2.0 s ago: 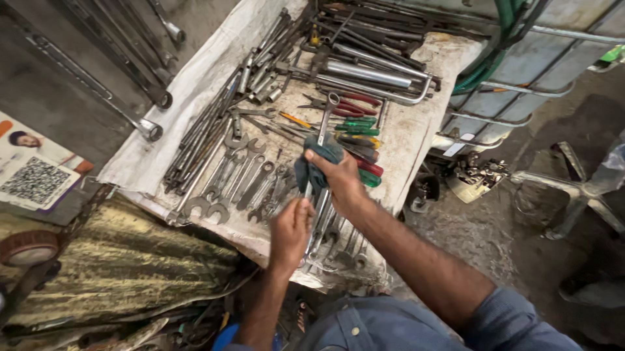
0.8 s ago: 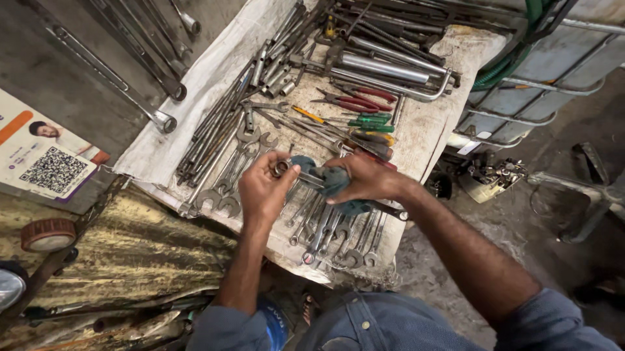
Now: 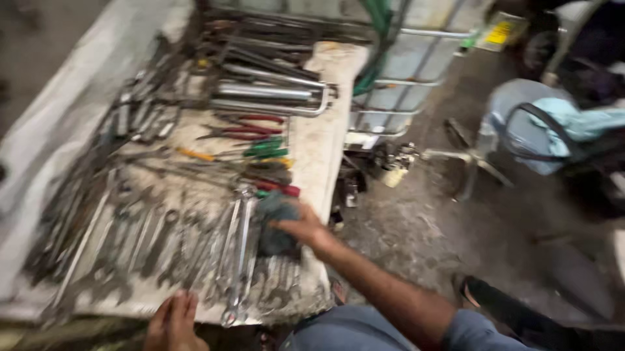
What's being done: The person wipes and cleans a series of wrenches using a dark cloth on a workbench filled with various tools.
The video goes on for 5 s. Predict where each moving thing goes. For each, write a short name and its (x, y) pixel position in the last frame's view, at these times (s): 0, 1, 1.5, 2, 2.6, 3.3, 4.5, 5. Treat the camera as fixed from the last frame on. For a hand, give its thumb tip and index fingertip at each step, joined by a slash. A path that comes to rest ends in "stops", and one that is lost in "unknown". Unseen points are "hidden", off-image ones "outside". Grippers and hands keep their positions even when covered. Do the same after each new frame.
dark blue-green cloth: (276, 222) (248, 256) (234, 244) (234, 215) (240, 248) (218, 250) (281, 225) (276, 233)
small thin steel wrench: hidden (196, 250) (226, 256) (235, 244) (231, 254) (205, 252) (211, 258) (209, 261)
left hand: (177, 297)/(183, 293) (198, 266)/(185, 264) (233, 261)/(236, 259) (237, 263)/(239, 257) (221, 253)/(214, 247) (200, 258)/(196, 251) (207, 273)/(207, 271) (209, 279)/(198, 278)
right hand: (277, 223)/(277, 208) (240, 257)/(243, 235) (225, 252)/(226, 234) (224, 227)/(223, 222) (247, 263)/(228, 243) (213, 259)/(213, 250) (274, 219)/(273, 208) (271, 229)/(271, 217)

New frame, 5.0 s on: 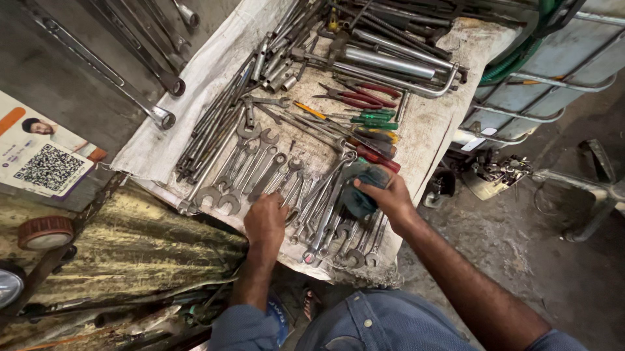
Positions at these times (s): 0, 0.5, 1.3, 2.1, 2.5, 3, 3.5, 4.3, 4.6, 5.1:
dark blue-green cloth: (362, 190) (348, 199) (327, 177) (314, 178) (314, 165) (313, 171) (338, 147) (316, 186) (334, 193) (314, 179)
flat open-ended steel wrench: (283, 179) (286, 180) (328, 176) (320, 163) (323, 164) (318, 165) (323, 175) (318, 169) (298, 178) (310, 172)
left hand: (288, 209)/(279, 204) (277, 207)/(273, 202) (315, 194)/(315, 189) (308, 194)/(307, 192) (312, 195)/(305, 189) (306, 190)/(312, 197) (311, 200)/(314, 206) (309, 199)/(318, 208) (293, 189)/(295, 191) (305, 170)/(302, 168)
right hand: (360, 185)/(362, 174) (340, 198)/(343, 185) (321, 179)/(320, 169) (304, 183)/(307, 172) (317, 166)/(316, 154) (313, 168)/(316, 158) (333, 143)/(337, 138) (306, 186)/(307, 182) (323, 197)/(324, 187) (309, 196)/(309, 171)

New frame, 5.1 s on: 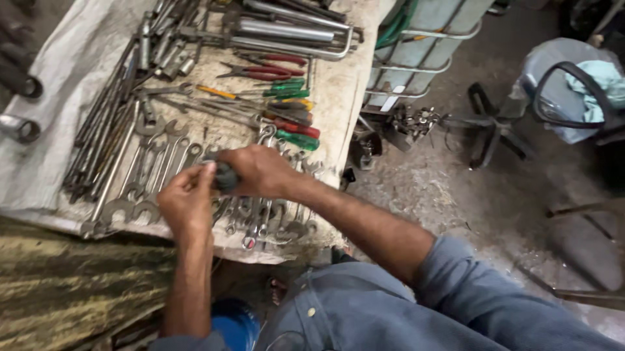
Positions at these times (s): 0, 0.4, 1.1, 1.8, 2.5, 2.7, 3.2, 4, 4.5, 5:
dark blue-green cloth: (224, 175) (202, 169) (249, 157) (237, 147) (236, 154) (268, 142) (266, 160) (231, 188) (211, 172) (207, 171)
flat open-ended steel wrench: (215, 168) (195, 161) (189, 169) (218, 149) (208, 153) (193, 178) (203, 187) hidden hidden hidden
left hand: (210, 167)/(207, 166) (190, 167)/(192, 169) (149, 170)/(157, 172) (208, 174)/(211, 175) (194, 187)/(197, 187) (183, 199)/(184, 200) (202, 209)/(191, 206) (200, 202)/(195, 198) (209, 189)/(204, 181) (215, 192)/(212, 191)
right hand: (223, 193)/(216, 167) (198, 184)/(203, 166) (238, 162)/(229, 149) (255, 115)/(233, 129) (230, 150)/(228, 135) (263, 134)/(258, 123) (262, 157)/(259, 143) (221, 186)/(222, 177) (194, 163)/(200, 172) (192, 160)/(195, 163)

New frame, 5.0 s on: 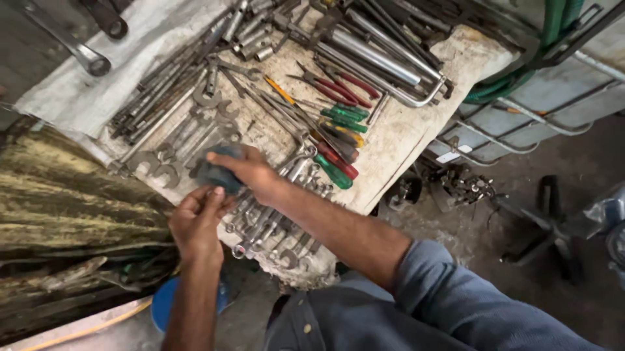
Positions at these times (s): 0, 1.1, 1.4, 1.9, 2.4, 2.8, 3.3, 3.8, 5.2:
dark blue-green cloth: (221, 169) (236, 155) (244, 162) (246, 162) (260, 149) (278, 152) (270, 157) (272, 157) (340, 157)
steel combination wrench: (221, 181) (235, 165) (240, 169) (247, 155) (265, 148) (276, 156) (277, 150) (284, 148) (255, 143)
left hand: (218, 192)/(216, 188) (238, 178)/(232, 174) (240, 177)/(238, 171) (235, 175)/(235, 170) (248, 166)/(248, 160) (259, 170)/(260, 163) (254, 170)/(255, 164) (261, 167)/(262, 160) (225, 160)/(227, 148)
right hand: (211, 154)/(214, 154) (226, 142)/(231, 146) (234, 157)/(231, 156) (236, 158)/(238, 155) (257, 141)/(262, 134) (280, 137)/(280, 137) (268, 147)/(274, 139) (269, 149)/(274, 142) (323, 157)/(347, 143)

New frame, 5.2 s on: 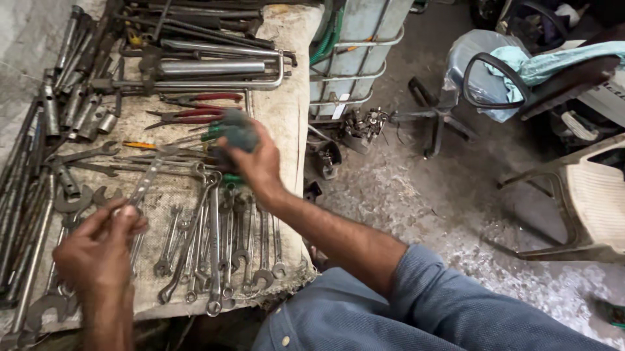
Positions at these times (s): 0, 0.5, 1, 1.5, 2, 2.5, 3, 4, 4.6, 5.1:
dark blue-green cloth: (235, 137) (174, 200) (175, 200) (139, 162) (173, 195) (183, 195) (193, 145) (153, 225) (151, 220) (148, 221)
steel combination wrench: (146, 179) (166, 204) (162, 202) (123, 169) (141, 172) (133, 200) (166, 206) (108, 258) hidden hidden
small shiny open-ended wrench: hidden hidden hidden hidden hidden hidden hidden hidden (113, 247) (149, 238)
left hand: (128, 215)/(122, 203) (161, 208)/(151, 196) (156, 208)/(149, 195) (152, 171)/(92, 147) (118, 182)/(107, 172) (91, 195)/(82, 190) (130, 238)/(133, 235) (131, 291)/(112, 282) (110, 269)/(102, 275) (160, 245)/(157, 239)
right hand: (220, 146)/(232, 122) (175, 210)/(151, 187) (163, 204)/(156, 188) (135, 180)/(126, 155) (161, 206)/(153, 186) (172, 217)/(159, 194) (192, 129)/(187, 129) (157, 247)/(152, 200) (138, 214)/(149, 212) (137, 213)/(153, 202)

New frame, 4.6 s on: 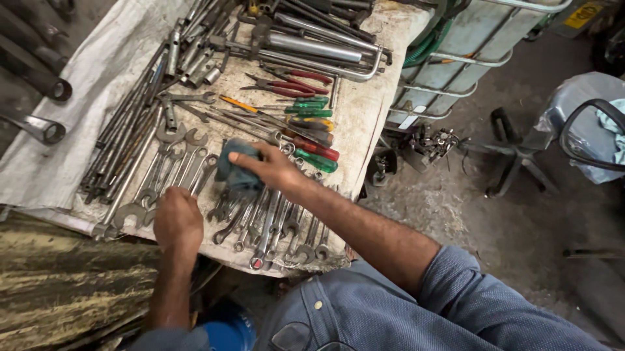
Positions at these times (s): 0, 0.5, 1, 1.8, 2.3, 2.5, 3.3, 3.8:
dark blue-green cloth: (239, 167) (236, 166) (222, 176) (233, 179) (235, 183) (240, 180) (257, 158) (235, 164)
small shiny open-ended wrench: (200, 177) (232, 181) (218, 188) (230, 166) (221, 179) (226, 182) (232, 171) (230, 148)
left hand: (193, 194)/(186, 197) (239, 190)/(238, 184) (224, 194)/(223, 190) (233, 192)/(235, 190) (213, 173)/(212, 166) (219, 179)/(219, 174) (212, 181)/(212, 179) (223, 173)/(236, 180)
right hand: (234, 158)/(239, 159) (232, 157)/(244, 151) (207, 176)/(210, 169) (233, 176)/(225, 176) (241, 189)/(234, 175) (244, 192)/(232, 169) (251, 150)/(248, 148) (220, 171)/(221, 161)

